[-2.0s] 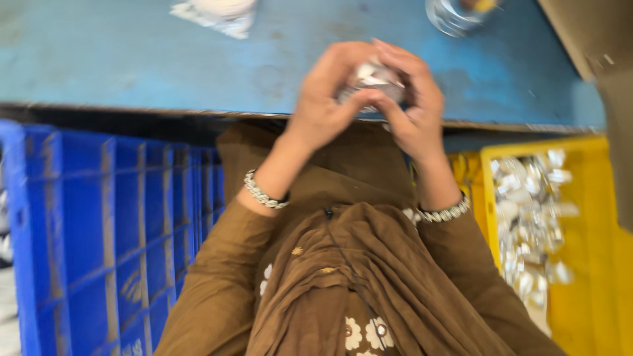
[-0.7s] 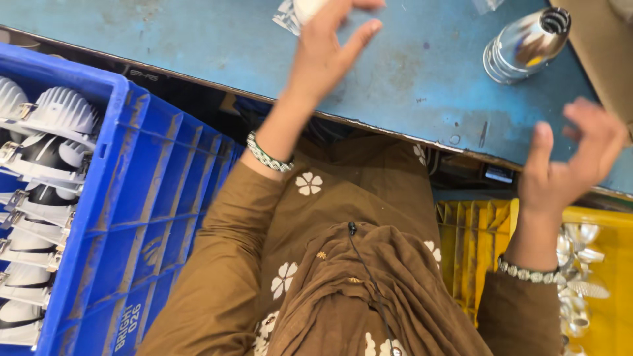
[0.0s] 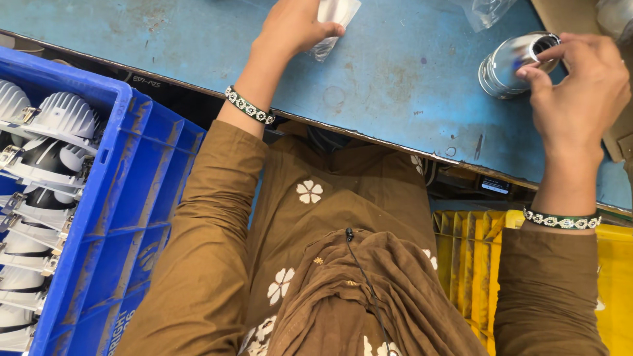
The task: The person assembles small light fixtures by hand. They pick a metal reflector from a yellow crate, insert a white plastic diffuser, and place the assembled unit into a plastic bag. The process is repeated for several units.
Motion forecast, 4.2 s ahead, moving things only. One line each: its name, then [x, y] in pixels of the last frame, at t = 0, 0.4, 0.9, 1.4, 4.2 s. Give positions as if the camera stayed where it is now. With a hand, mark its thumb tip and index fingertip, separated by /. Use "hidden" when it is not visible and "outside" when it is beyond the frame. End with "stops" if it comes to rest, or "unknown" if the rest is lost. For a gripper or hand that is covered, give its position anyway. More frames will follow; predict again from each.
silver reflector cup: [524, 59] [533, 50] [454, 82] [438, 77] [448, 83]
left hand: [340, 32]/[322, 2] [347, 18]/[324, 1] [422, 125]/[428, 65] [425, 134]/[430, 76] [328, 24]/[308, 2]
right hand: [531, 87]/[548, 71] [543, 83]/[562, 74] [459, 111]/[474, 107] [452, 114]/[459, 110] [461, 106]/[467, 103]

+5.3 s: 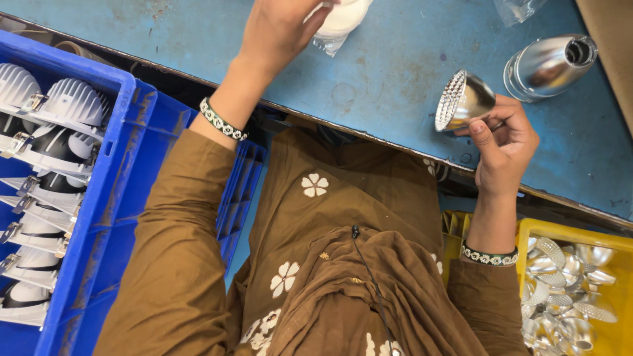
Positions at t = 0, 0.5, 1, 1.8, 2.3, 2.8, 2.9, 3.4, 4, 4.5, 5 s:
silver reflector cup: [464, 101] [463, 101] [471, 108] [533, 88] [527, 87] [489, 106] [487, 108] [478, 114] [468, 116] stops
clear plastic disc: hidden hidden hidden [462, 97] [456, 101] [451, 109] [449, 111] [447, 106] [449, 113] stops
left hand: [318, 19]/[323, 10] [330, 16]/[326, 6] outside [461, 107]/[472, 79] [458, 130]/[468, 70] [441, 143]/[461, 83] [437, 147]/[458, 91] [442, 147]/[449, 84] [446, 154]/[457, 98] stops
right hand: [475, 121]/[482, 116] [473, 120]/[481, 116] [485, 129]/[488, 122] [548, 122]/[519, 88] [546, 122]/[515, 92] [490, 124]/[498, 129] [486, 124]/[496, 127] [499, 124]/[486, 125] [478, 126]/[474, 131] [480, 127]/[474, 132] [483, 128]/[473, 132]

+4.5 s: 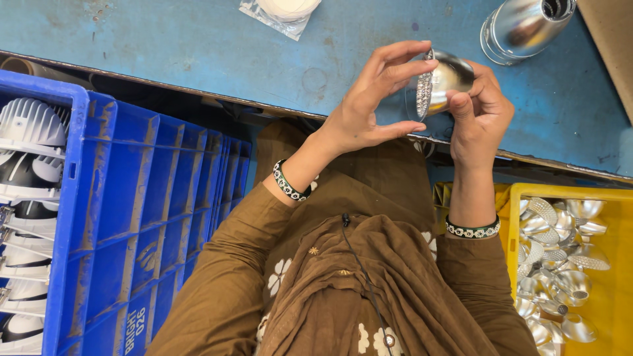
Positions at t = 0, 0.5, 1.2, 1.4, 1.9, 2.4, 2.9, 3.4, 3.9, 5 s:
silver reflector cup: [443, 83] [443, 84] [441, 87] [440, 84] [460, 79] [483, 76] [470, 89] [467, 92] [448, 80] [479, 134]
clear plastic disc: [418, 86] [419, 86] [424, 88] [427, 84] [458, 79] [481, 90] [471, 102] [469, 103] [449, 86] [481, 145]
left hand: [422, 130]/[427, 69] [423, 130]/[428, 69] [428, 130]/[431, 68] [433, 126]/[434, 63] [448, 111]/[488, 66] [456, 105]/[457, 51] [451, 115]/[464, 66] [452, 116]/[463, 69] [436, 92]/[442, 58] [427, 69]/[430, 35]
right hand: [456, 94]/[451, 99] [459, 95]/[451, 99] [462, 96]/[452, 99] [466, 91]/[466, 86] [440, 91]/[478, 44] [472, 101]/[503, 43] [469, 104]/[489, 80] [472, 104]/[490, 84] [475, 85]/[489, 74] [516, 144]/[501, 117]

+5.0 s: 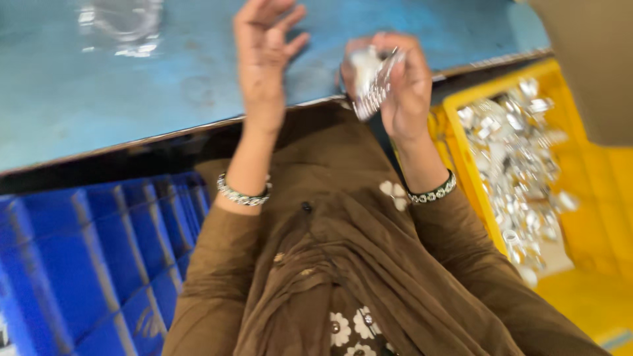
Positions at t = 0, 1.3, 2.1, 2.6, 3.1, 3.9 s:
silver reflector cup: outside outside outside outside outside [313, 6]
clear plastic disc: hidden hidden [185, 33] outside outside [267, 23]
right hand: [405, 74]/[383, 53] [476, 121]/[470, 124] [444, 124]/[444, 127] outside outside outside

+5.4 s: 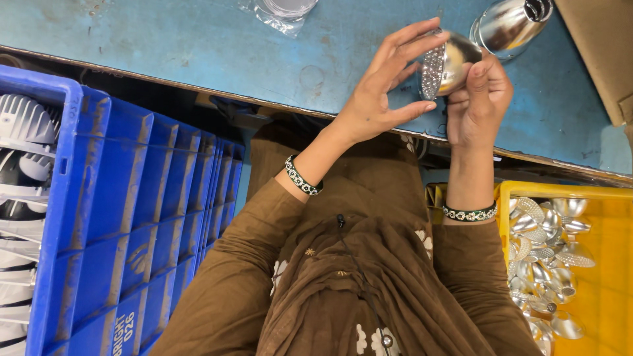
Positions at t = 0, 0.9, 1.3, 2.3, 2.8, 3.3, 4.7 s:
silver reflector cup: [450, 64] [448, 68] [444, 71] [438, 91] [432, 95] [434, 78] [414, 89]
clear plastic disc: [431, 66] [431, 69] [430, 73] [438, 99] [435, 102] [434, 81] [410, 95]
left hand: [432, 110]/[436, 46] [431, 110]/[435, 50] [432, 114]/[436, 52] [425, 108]/[433, 66] [423, 111]/[430, 66] [417, 76]/[418, 54] [421, 85]/[416, 69]
right hand: [482, 67]/[475, 77] [482, 69]/[474, 79] [483, 67]/[480, 72] [441, 93]/[453, 66] [437, 94]/[443, 80] [456, 79]/[466, 63] [419, 101]/[433, 75]

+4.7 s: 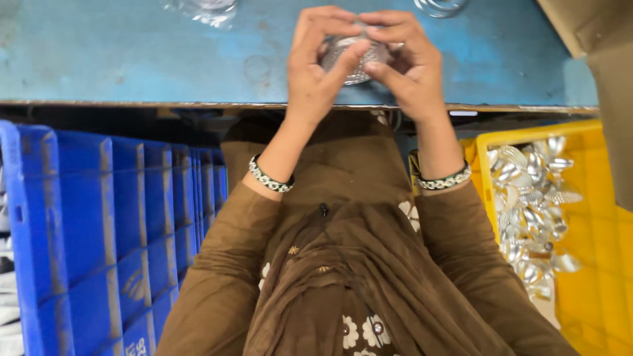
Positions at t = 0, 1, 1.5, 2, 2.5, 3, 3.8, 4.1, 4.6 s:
silver reflector cup: [441, 3] [441, 3] [441, 3] [441, 3] outside outside [351, 27] [348, 32] [354, 36]
clear plastic disc: hidden hidden hidden outside [286, 5] [314, 2] [333, 29] [334, 35] [338, 41]
left hand: [363, 49]/[353, 32] [361, 54]/[363, 46] unknown
right hand: [367, 67]/[373, 36] [513, 176]/[525, 169] [487, 111]/[489, 103] outside outside outside [385, 34]/[386, 32] [374, 52]/[384, 49] [374, 59]/[382, 53]

